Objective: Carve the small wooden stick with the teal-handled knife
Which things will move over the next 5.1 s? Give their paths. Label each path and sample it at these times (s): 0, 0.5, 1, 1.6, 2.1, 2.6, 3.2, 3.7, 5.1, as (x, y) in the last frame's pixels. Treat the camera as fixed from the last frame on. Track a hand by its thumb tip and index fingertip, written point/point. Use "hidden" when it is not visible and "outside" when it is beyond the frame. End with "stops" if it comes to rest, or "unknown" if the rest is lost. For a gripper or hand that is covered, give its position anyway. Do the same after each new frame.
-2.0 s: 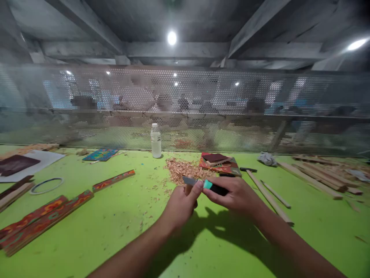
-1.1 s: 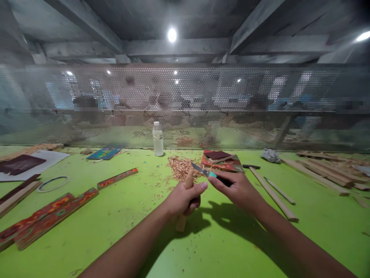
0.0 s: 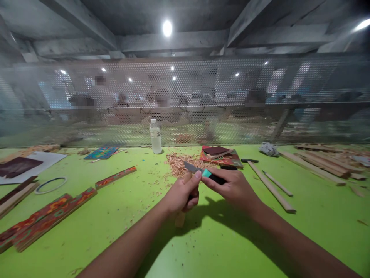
teal and black handled knife: (206, 174) (210, 167) (211, 167) (209, 169) (209, 171) (207, 175) (207, 178) (213, 167) (208, 179)
small wooden stick: (184, 199) (186, 201) (191, 198) (191, 196) (189, 197) (186, 200) (185, 201) (185, 198) (182, 205)
left hand: (202, 171)/(191, 193) (196, 170)/(199, 184) (195, 169)/(196, 179) (203, 175)/(194, 176) (206, 176)/(199, 183) (207, 176)/(196, 187) (204, 174)/(197, 196) (207, 174)/(195, 190) (209, 178)/(193, 194)
right hand: (203, 179)/(203, 179) (207, 172)/(206, 174) (207, 171)/(208, 175) (206, 173)/(210, 180) (206, 174)/(207, 181) (204, 181)/(204, 184) (205, 184)/(203, 182) (209, 173)/(210, 174) (206, 185)/(204, 185)

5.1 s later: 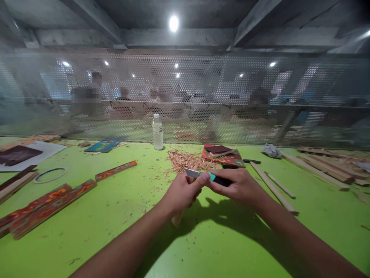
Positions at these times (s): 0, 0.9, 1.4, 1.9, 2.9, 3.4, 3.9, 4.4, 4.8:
teal and black handled knife: (210, 177) (213, 169) (212, 171) (210, 179) (211, 178) (215, 167) (211, 180) (209, 177) (214, 170)
small wooden stick: (183, 201) (186, 197) (184, 197) (183, 195) (183, 196) (189, 177) (186, 192) (193, 184) (195, 179)
left hand: (212, 175)/(195, 191) (212, 173)/(197, 183) (209, 174)/(196, 181) (212, 175)/(198, 184) (216, 179)/(201, 191) (204, 168)/(194, 184) (218, 186)/(203, 190) (217, 183)/(198, 187) (218, 186)/(198, 187)
right hand: (208, 182)/(206, 182) (210, 175)/(208, 173) (209, 178)/(206, 175) (207, 186)/(203, 183) (208, 185)/(209, 187) (211, 173)/(210, 170) (208, 187)/(209, 189) (206, 184)/(205, 182) (211, 176)/(211, 175)

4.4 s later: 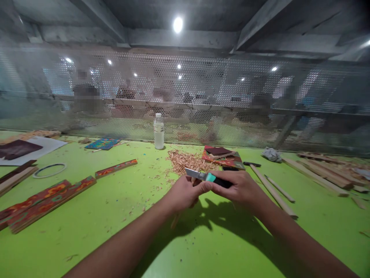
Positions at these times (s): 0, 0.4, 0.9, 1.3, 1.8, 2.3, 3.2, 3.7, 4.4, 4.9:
teal and black handled knife: (210, 178) (215, 171) (210, 176) (212, 178) (216, 168) (212, 176) (215, 170) (218, 167) (216, 171) (213, 177)
small wooden stick: (194, 184) (196, 180) (193, 182) (194, 182) (195, 179) (194, 181) (192, 181) (187, 189) (190, 177) (190, 181)
left hand: (218, 184)/(199, 188) (219, 187)/(199, 187) (215, 183)/(199, 190) (216, 182)/(199, 190) (213, 181)/(196, 188) (219, 182)/(203, 185) (210, 171)/(209, 182) (205, 166)/(206, 181) (212, 172)/(201, 184) (216, 179)/(204, 194)
right hand: (207, 184)/(205, 183) (212, 176)/(212, 176) (208, 181)/(207, 181) (209, 184)/(209, 186) (213, 174)/(210, 172) (210, 182)/(208, 181) (212, 176)/(210, 175) (214, 172)/(213, 172) (213, 177)/(210, 174) (211, 184)/(208, 181)

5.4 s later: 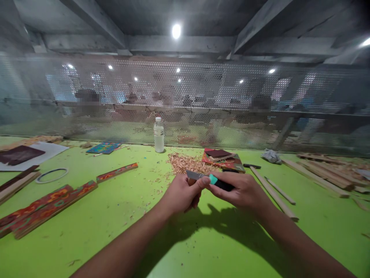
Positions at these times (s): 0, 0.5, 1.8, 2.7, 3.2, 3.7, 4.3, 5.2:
teal and black handled knife: (212, 179) (217, 171) (213, 181) (214, 180) (218, 171) (212, 180) (213, 177) (212, 180)
left hand: (211, 176)/(197, 200) (207, 171)/(196, 200) (214, 179)/(199, 198) (216, 182)/(199, 202) (208, 172)/(199, 199) (211, 175)/(198, 199) (212, 176)/(197, 194) (214, 180)/(197, 195)
right hand: (210, 185)/(208, 183) (213, 178)/(212, 173) (210, 186)/(210, 186) (211, 186)/(211, 187) (214, 177)/(213, 174) (211, 186)/(209, 186) (211, 184)/(211, 182) (210, 186)/(209, 186)

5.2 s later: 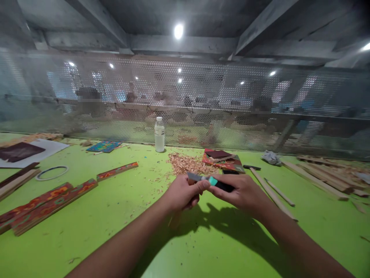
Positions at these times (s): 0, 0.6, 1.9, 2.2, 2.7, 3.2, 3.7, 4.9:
teal and black handled knife: (212, 181) (211, 180) (213, 181) (212, 177) (213, 181) (217, 173) (214, 181) (219, 170)
small wooden stick: (191, 183) (190, 183) (193, 183) (192, 180) (194, 184) (192, 178) (196, 186) (200, 184)
left hand: (215, 181)/(198, 196) (213, 177)/(196, 199) (211, 177)/(198, 201) (207, 172)/(198, 198) (212, 178)/(200, 194) (206, 172)/(198, 193) (215, 183)/(209, 191) (209, 181)/(200, 186)
right hand: (210, 187)/(210, 187) (209, 187)/(209, 185) (210, 187)/(209, 187) (211, 183)/(208, 177) (210, 187)/(210, 190) (214, 178)/(212, 174) (210, 187)/(212, 192) (213, 174)/(213, 174)

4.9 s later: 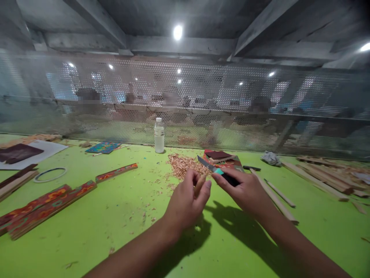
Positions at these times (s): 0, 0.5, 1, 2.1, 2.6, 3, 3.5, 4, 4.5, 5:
teal and black handled knife: (219, 171) (218, 176) (215, 182) (218, 172) (218, 171) (218, 172) (218, 172) (217, 173) stops
small wooden stick: (199, 185) (195, 184) (195, 185) (192, 180) (193, 181) (193, 183) (192, 181) (194, 181) (191, 181) (189, 178)
left hand: (209, 182)/(200, 187) (209, 178)/(202, 187) (211, 179)/(202, 190) (208, 174)/(194, 192) (207, 176)/(197, 189) (210, 177)/(199, 189) (209, 177)/(198, 191) (205, 175)/(198, 191) (201, 173)/(198, 188) (199, 172)/(189, 189)
right hand: (213, 175)/(213, 175) (214, 180)/(214, 182) (212, 188)/(211, 189) (214, 178)/(213, 175) (214, 177)/(213, 175) (213, 176)/(214, 176) (213, 177)/(213, 175) (212, 178)/(212, 176) (212, 178)/(211, 177) (210, 178)/(210, 180)

